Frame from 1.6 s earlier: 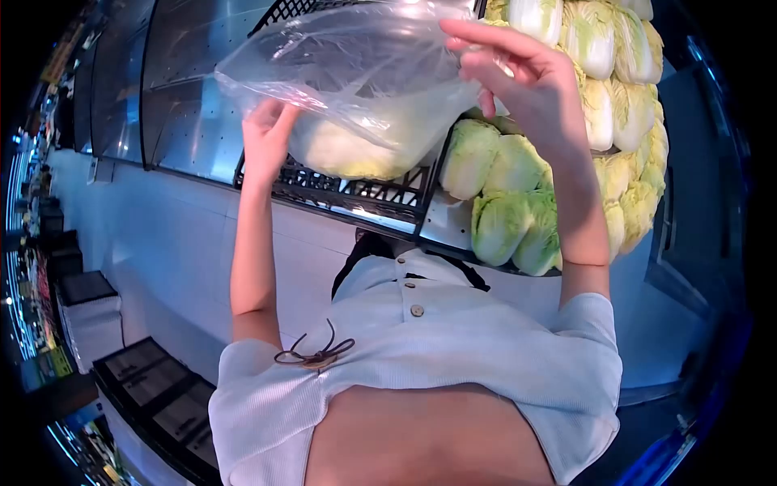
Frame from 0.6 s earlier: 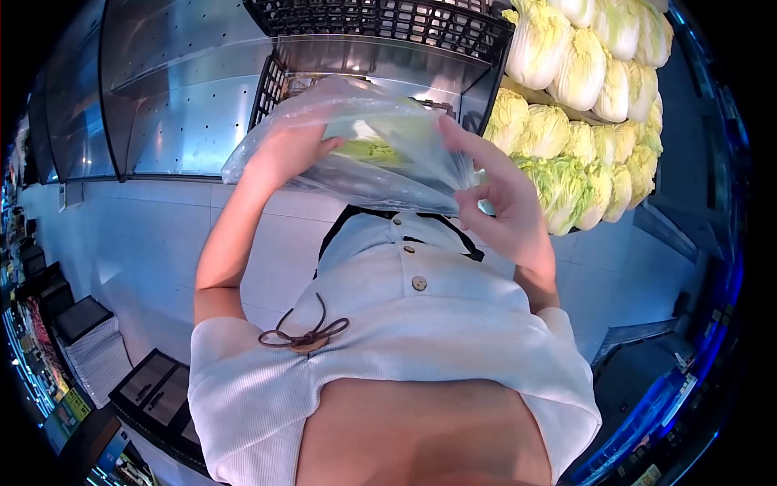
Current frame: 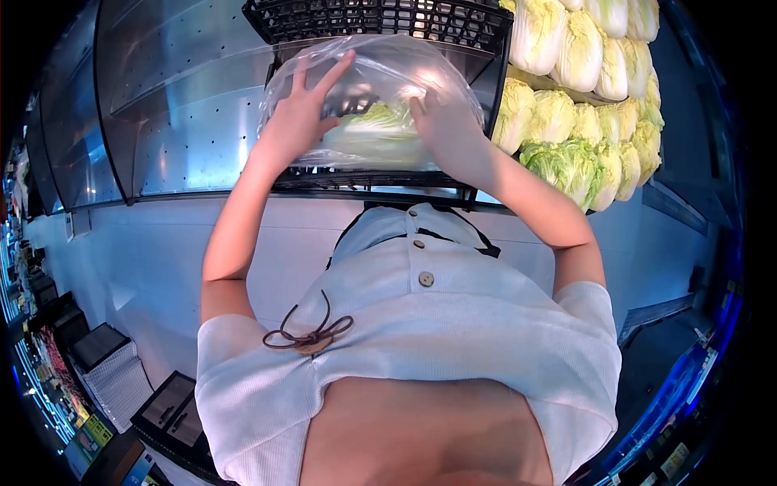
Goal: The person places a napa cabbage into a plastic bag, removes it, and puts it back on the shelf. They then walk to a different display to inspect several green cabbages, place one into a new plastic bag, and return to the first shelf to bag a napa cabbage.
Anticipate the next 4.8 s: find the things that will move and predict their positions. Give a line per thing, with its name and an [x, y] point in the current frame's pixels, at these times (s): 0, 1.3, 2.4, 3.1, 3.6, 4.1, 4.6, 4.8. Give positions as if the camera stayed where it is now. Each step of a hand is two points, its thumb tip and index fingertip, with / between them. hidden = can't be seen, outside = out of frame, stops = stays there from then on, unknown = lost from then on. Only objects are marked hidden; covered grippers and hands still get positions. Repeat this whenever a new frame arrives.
clear plastic bag: [370, 103] [379, 136] [379, 136] [379, 136] [379, 136] [379, 136] [379, 136] [365, 114]
yellow-green napa cabbage: [543, 170] [543, 170] [572, 207] [550, 221] [533, 245] [513, 256] [347, 304] [341, 336]
left hand: [334, 132]/[348, 57] [543, 228]/[500, 167] [575, 216]/[568, 183] [559, 214]/[593, 217] [544, 245]/[588, 239] [525, 257]/[558, 254] [358, 327]/[384, 231] [284, 337]/[266, 246]
right hand: [422, 136]/[405, 100] [543, 219]/[559, 200] [625, 224]/[599, 184] [602, 213]/[596, 193] [598, 221]/[587, 201] [581, 249]/[551, 208] [558, 209]/[549, 180] [454, 183]/[447, 162]

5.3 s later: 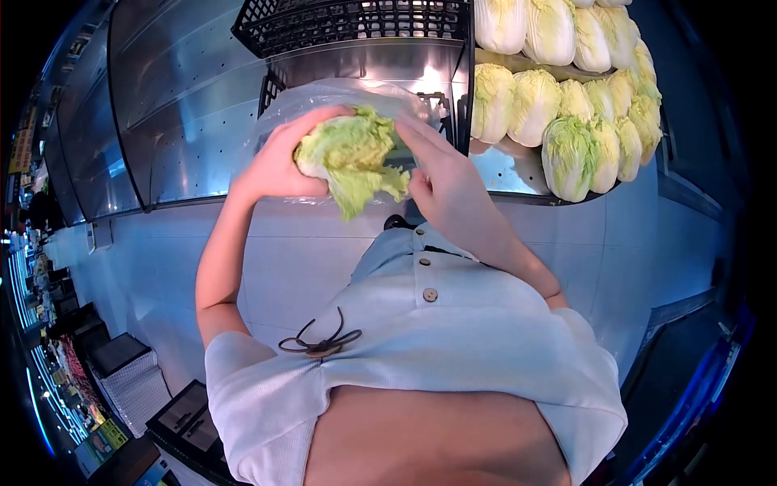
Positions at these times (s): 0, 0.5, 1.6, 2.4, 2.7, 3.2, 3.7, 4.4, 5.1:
clear plastic bag: [352, 134] [345, 144] [347, 164] [376, 151] [363, 142] [360, 143] [372, 153] [340, 161] [340, 161]
yellow-green napa cabbage: [348, 156] [360, 138] [356, 131] stops
left hand: [332, 182]/[346, 117] [343, 160]/[363, 107] [298, 213]/[299, 193] [405, 209]/[367, 174] [404, 192]/[369, 176] [396, 191]/[375, 179] [361, 202]/[345, 177] [532, 176]/[518, 159] [582, 168]/[552, 149]
right hand: [421, 174]/[403, 126] [425, 161]/[416, 98] [447, 190]/[420, 180] [473, 206]/[463, 199] [525, 226]/[518, 222] [512, 210]/[507, 197] [421, 180]/[411, 171] [598, 139]/[596, 132] [573, 191]/[589, 175]

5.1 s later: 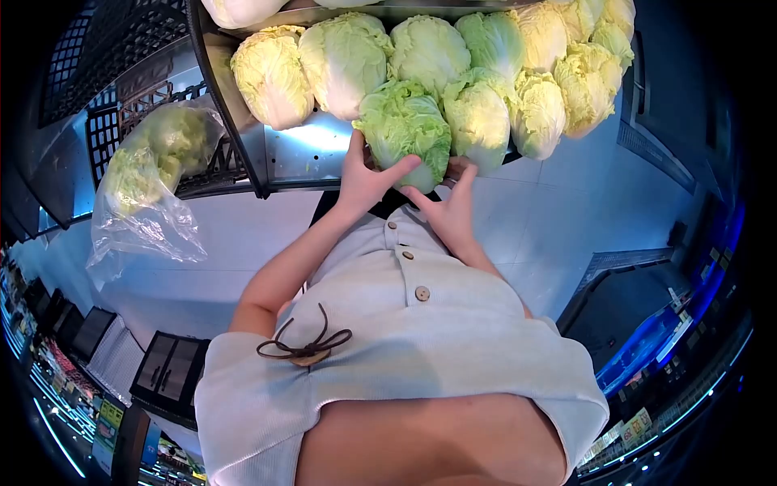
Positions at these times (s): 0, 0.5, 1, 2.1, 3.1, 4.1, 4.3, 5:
green leafy napa cabbage: [407, 134] [412, 138] [413, 140] [419, 147] [419, 147] [421, 153] [420, 153] [423, 146]
pale yellow napa cabbage: [478, 119] [478, 119] [478, 119] [486, 138] [491, 142] [487, 136] stops
left hand: [415, 161]/[383, 123] [420, 177]/[393, 128] [424, 171]/[382, 123] [473, 119]/[524, 105] [482, 132]/[531, 114] [395, 121]/[463, 131] [398, 127]/[463, 140] [393, 124]/[469, 128]
right hand: [405, 189]/[451, 157] [400, 191]/[454, 157] [448, 188]/[496, 164] [463, 180]/[511, 147] [473, 187]/[518, 148] [429, 211]/[452, 170] [424, 199]/[444, 164] [421, 197]/[435, 174]

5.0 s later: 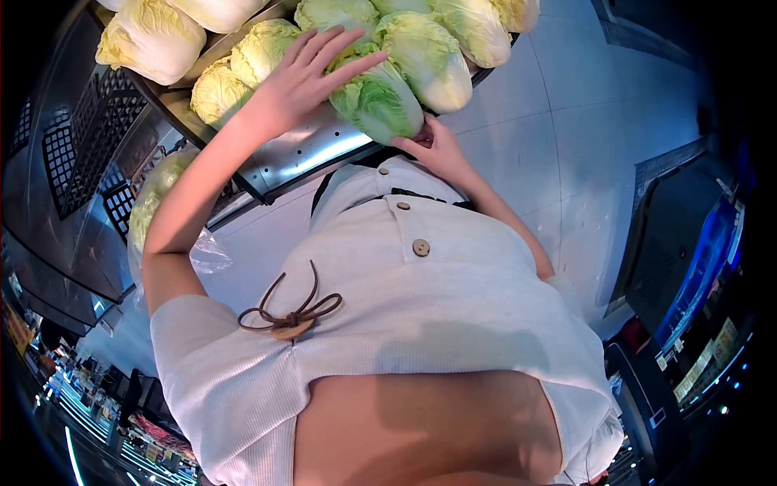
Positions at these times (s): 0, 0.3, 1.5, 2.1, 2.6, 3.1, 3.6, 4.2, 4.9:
yellow napa cabbage: [222, 95] [222, 95] [223, 109] [237, 101] [238, 102] [239, 103] [229, 104] stops
left hand: [326, 88]/[380, 54] [294, 96]/[297, 47] [219, 124]/[195, 88] [229, 120]/[208, 75] [237, 105]/[207, 77] [243, 85]/[207, 83] [257, 78]/[258, 44] [280, 145]/[276, 136] [357, 231]/[356, 228]
right hand: [394, 142]/[405, 119] [416, 134]/[443, 128] [262, 147]/[290, 125] [244, 137]/[266, 109] [259, 117]/[268, 115] [259, 113]/[258, 119] [291, 99]/[293, 105] [309, 155]/[305, 156] [378, 241]/[378, 233]

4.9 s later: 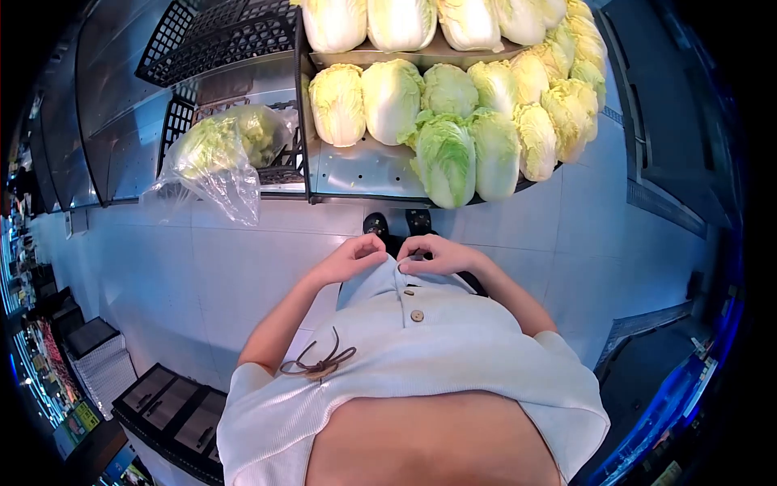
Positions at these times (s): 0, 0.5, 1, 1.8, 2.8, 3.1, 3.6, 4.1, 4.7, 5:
left hand: [384, 258]/[383, 256] [529, 269]/[523, 266] [601, 199]/[598, 198] [635, 69]/[633, 68] outside outside outside outside unknown
right hand: [403, 270]/[402, 266] [533, 271]/[530, 276] [575, 232]/[569, 234] [665, 98]/[653, 90] outside outside outside outside outside outside

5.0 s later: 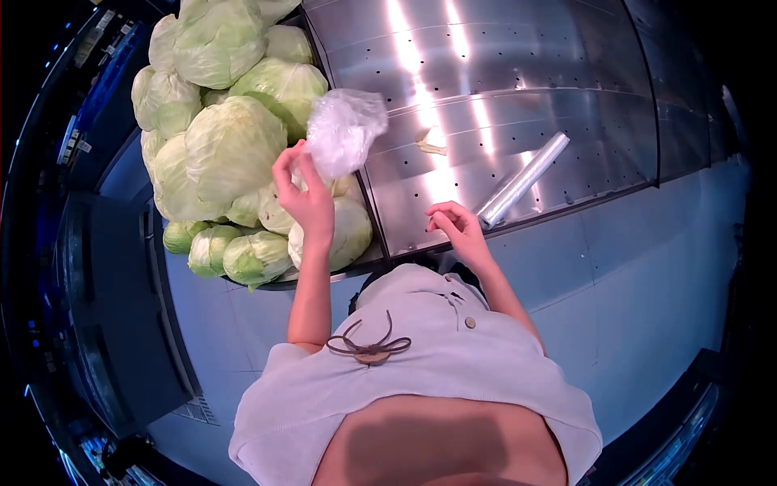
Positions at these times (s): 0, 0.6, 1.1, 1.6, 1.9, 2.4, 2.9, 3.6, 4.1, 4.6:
crumpled clear plastic bag: [344, 130] [469, 262] [454, 258] [344, 322] [292, 366] [219, 336] [157, 293] [114, 328] [110, 264] [100, 208]
left hand: [316, 155]/[304, 148] [412, 301]/[411, 293] [377, 366]/[369, 362] [336, 352]/[314, 332] [281, 411]/[269, 399] [261, 367]/[259, 356] [208, 368]/[210, 365] [108, 334]/[104, 327] [122, 255]/[121, 238] [109, 214]/[109, 189]
right hand: [433, 219]/[426, 212] [501, 265]/[475, 230] [479, 204]/[463, 197] [382, 354]/[374, 339] [323, 383]/[315, 376] [211, 314]/[204, 290] [150, 279]/[137, 256] [117, 353]/[105, 309] [93, 301]/[83, 270] [85, 248]/[81, 242]

